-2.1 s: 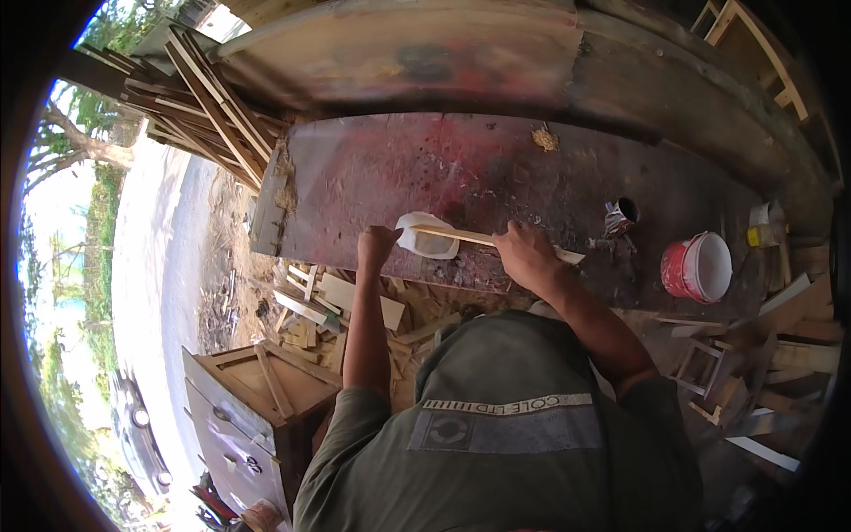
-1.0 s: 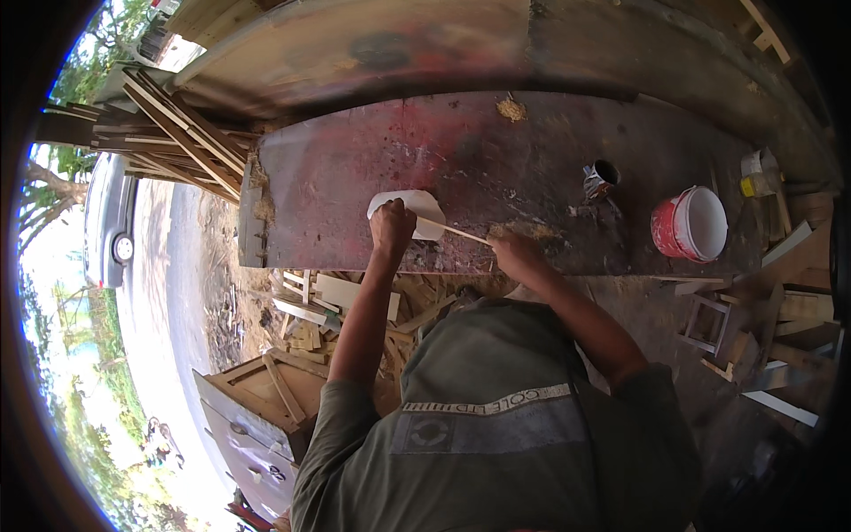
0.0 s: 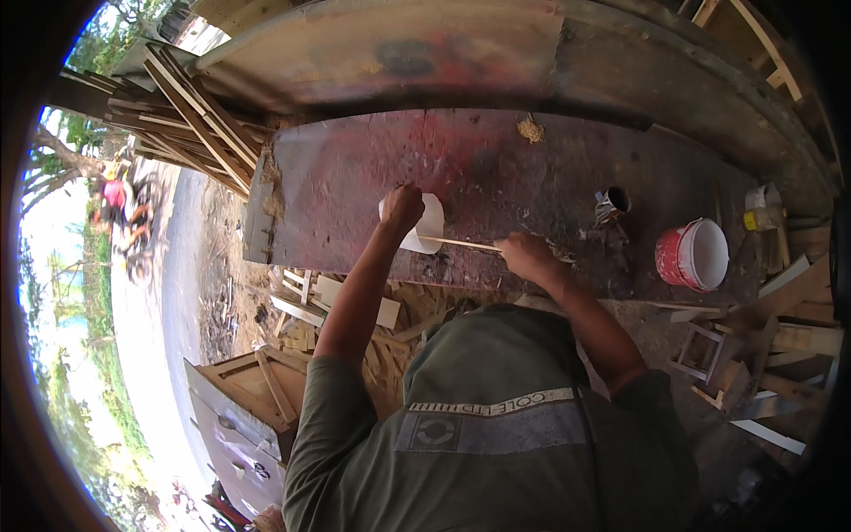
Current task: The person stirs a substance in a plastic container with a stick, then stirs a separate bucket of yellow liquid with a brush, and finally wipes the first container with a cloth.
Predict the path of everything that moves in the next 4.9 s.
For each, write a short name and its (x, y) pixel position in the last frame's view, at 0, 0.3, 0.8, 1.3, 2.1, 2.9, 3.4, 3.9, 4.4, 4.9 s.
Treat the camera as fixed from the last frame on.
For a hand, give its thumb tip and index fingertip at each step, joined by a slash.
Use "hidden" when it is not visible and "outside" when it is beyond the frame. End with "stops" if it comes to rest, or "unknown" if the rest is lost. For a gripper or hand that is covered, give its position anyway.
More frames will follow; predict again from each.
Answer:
white plastic container: (418, 222) (435, 218) (429, 211) (427, 209) (416, 201) (410, 225) stops
flat wooden stirring stick: (492, 249) (499, 247) (501, 247) (508, 249) (511, 224) (526, 206) (519, 211) (532, 222) stops
left hand: (415, 197)/(415, 199) (443, 196)/(429, 192) (440, 241)/(426, 225) (435, 231)/(423, 222) (399, 205)/(395, 202) (355, 246)/(362, 253) (447, 395)/(450, 403) (426, 363)/(421, 366) (409, 386)/(390, 378) (396, 414)/(386, 402)
right hand: (510, 253)/(504, 251) (506, 251)/(502, 247) (508, 253)/(504, 246) (520, 264)/(518, 255) (553, 264)/(554, 251) (557, 247)/(557, 231) (551, 247)/(550, 225) (461, 290)/(444, 274) (414, 418)/(405, 414) (399, 443)/(394, 436)

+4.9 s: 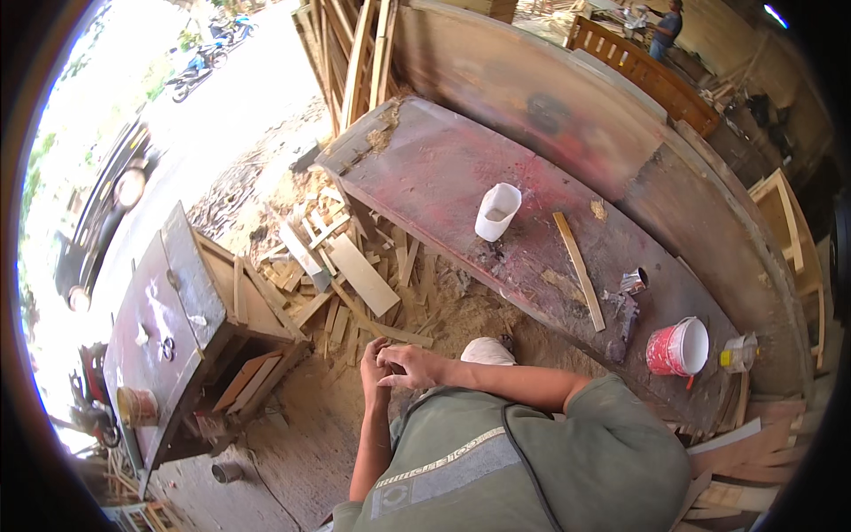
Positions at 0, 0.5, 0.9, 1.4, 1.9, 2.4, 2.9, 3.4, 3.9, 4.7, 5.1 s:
white plastic container: (497, 211) (497, 211) (497, 211) (497, 211) (497, 211) (504, 218) (509, 217) (503, 227) stops
flat wooden stirring stick: (580, 270) (580, 270) (580, 270) (580, 270) (577, 270) (574, 270) (575, 264) (584, 227) (554, 228) (538, 227) (547, 231)
left hand: (389, 355)/(384, 340) (423, 319)/(420, 304) (470, 297)/(463, 278) (492, 286)/(483, 278) (465, 220)/(459, 225) (486, 229)/(481, 239) (503, 193)/(499, 191) (486, 206)/(482, 207) (491, 208)/(488, 208) stops
right hand: (388, 376)/(384, 368) (419, 331)/(417, 324) (469, 293)/(466, 288) (501, 278)/(503, 277) (586, 296)/(595, 289) (582, 305)/(592, 290) (584, 298)/(592, 282) (603, 272)/(599, 244) (563, 246)/(556, 238) (548, 241)/(540, 236) (552, 245)/(552, 245)

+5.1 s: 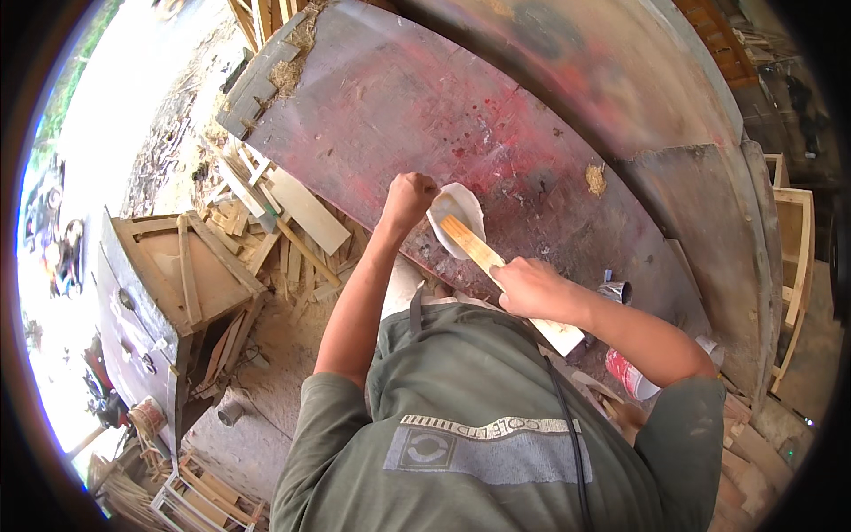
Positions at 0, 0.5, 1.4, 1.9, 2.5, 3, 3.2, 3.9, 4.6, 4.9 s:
white plastic container: (456, 219) (456, 218) (454, 213) (466, 208) (467, 201) (464, 198) (467, 199) (478, 209) (479, 204) (485, 215)
flat wooden stirring stick: (505, 278) (506, 276) (493, 268) (496, 276) (511, 255) (538, 223) (540, 219) (550, 228) (540, 231) (541, 239)
left hand: (435, 192)/(434, 188) (431, 190)/(431, 186) (429, 184)/(430, 182) (435, 189)/(433, 186) (437, 185)/(435, 183) (433, 181)/(432, 182) (434, 184)/(433, 185) (446, 192)/(445, 194) (445, 189)/(444, 191) (451, 197)/(449, 200)
right hand: (508, 295)/(511, 287) (508, 291)/(503, 277) (495, 282)/(495, 270) (493, 281)/(498, 272) (512, 264)/(505, 241) (546, 233)/(527, 216) (542, 229)/(529, 213) (542, 236)/(537, 223) (539, 242)/(534, 226) (539, 246)/(533, 229)

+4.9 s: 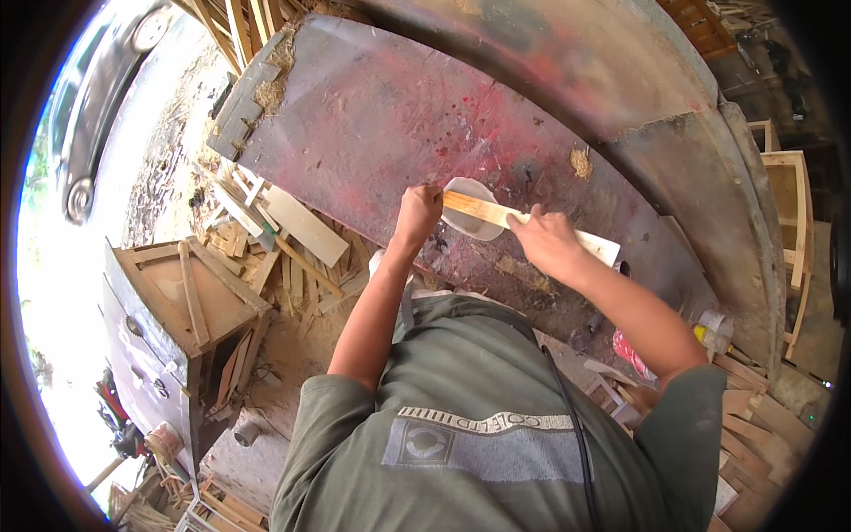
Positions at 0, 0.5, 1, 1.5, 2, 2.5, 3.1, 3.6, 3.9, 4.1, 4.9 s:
flat wooden stirring stick: (527, 223) (533, 242) (531, 271) (508, 265) (481, 290) (466, 277) (472, 292) (465, 296) (489, 273) (496, 297) (493, 289)
left hand: (438, 195)/(437, 198) (437, 196)/(436, 199) (436, 215)/(434, 207) (439, 207)/(432, 204) (437, 232)/(434, 234) (441, 227)/(439, 228) (441, 235)/(438, 237) (445, 237)/(441, 239) (454, 242)/(442, 246) (454, 217)/(436, 217) (464, 196)/(474, 192)
right hand: (528, 232)/(521, 217) (536, 254)/(524, 230) (542, 284)/(524, 267) (541, 288)/(507, 259) (479, 284)/(474, 270) (473, 271)/(473, 266) (472, 280)/(470, 271) (469, 285)/(468, 274) (486, 268)/(476, 250) (494, 288)/(485, 268) (491, 287)/(491, 266)

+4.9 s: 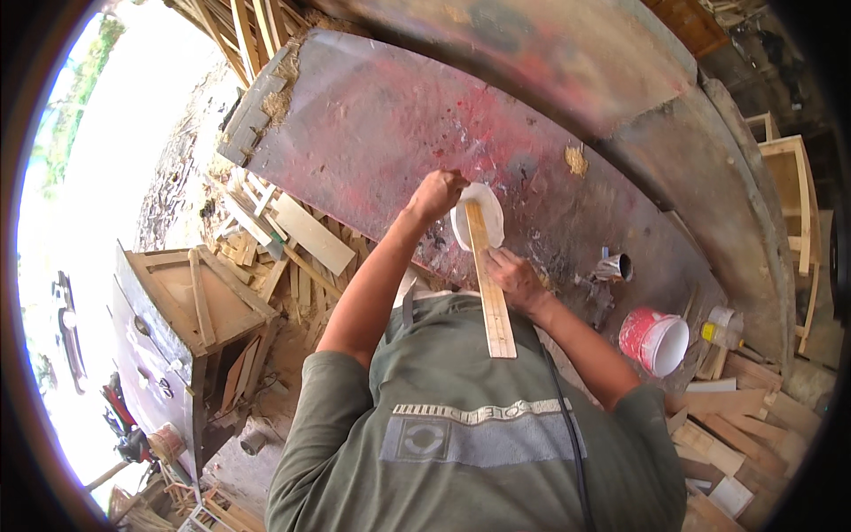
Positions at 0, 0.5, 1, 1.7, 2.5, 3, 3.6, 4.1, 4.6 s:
flat wooden stirring stick: (489, 278) (497, 278) (504, 273) (513, 267) (512, 223) (503, 254) (499, 274) (501, 269) (541, 266)
right hand: (487, 276)/(486, 255) (496, 276)/(491, 254) (499, 269)/(492, 250) (502, 262)/(491, 251) (495, 227)/(487, 221) (496, 249)/(489, 236) (493, 269)/(494, 256) (498, 263)/(491, 244) (520, 257)/(514, 239)

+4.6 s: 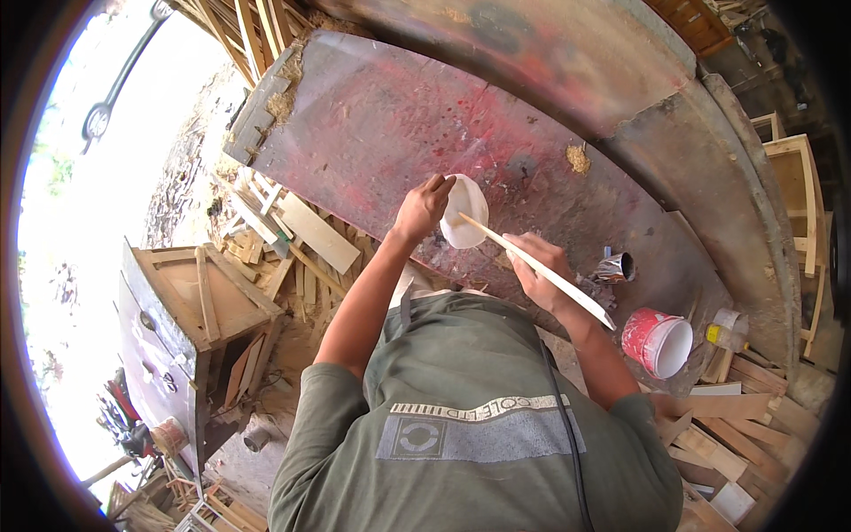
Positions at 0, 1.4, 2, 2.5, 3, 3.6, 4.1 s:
white plastic container: (463, 211) (428, 227) (419, 226) (426, 223) (439, 203) (445, 205) (444, 213)
flat wooden stirring stick: (536, 265) (513, 294) (518, 282) (513, 278) (467, 250) (462, 253) (476, 237)
left hand: (446, 196)/(454, 179) (394, 242)/(393, 227) (390, 242)/(385, 230) (393, 236)/(388, 225) (409, 223)/(406, 214) (409, 216)/(408, 205) (412, 214)/(413, 204)
right hand: (515, 255)/(508, 237) (495, 273)/(488, 253) (492, 265)/(486, 247) (491, 263)/(486, 247) (469, 239)/(455, 220) (455, 242)/(446, 236) (462, 227)/(448, 223)

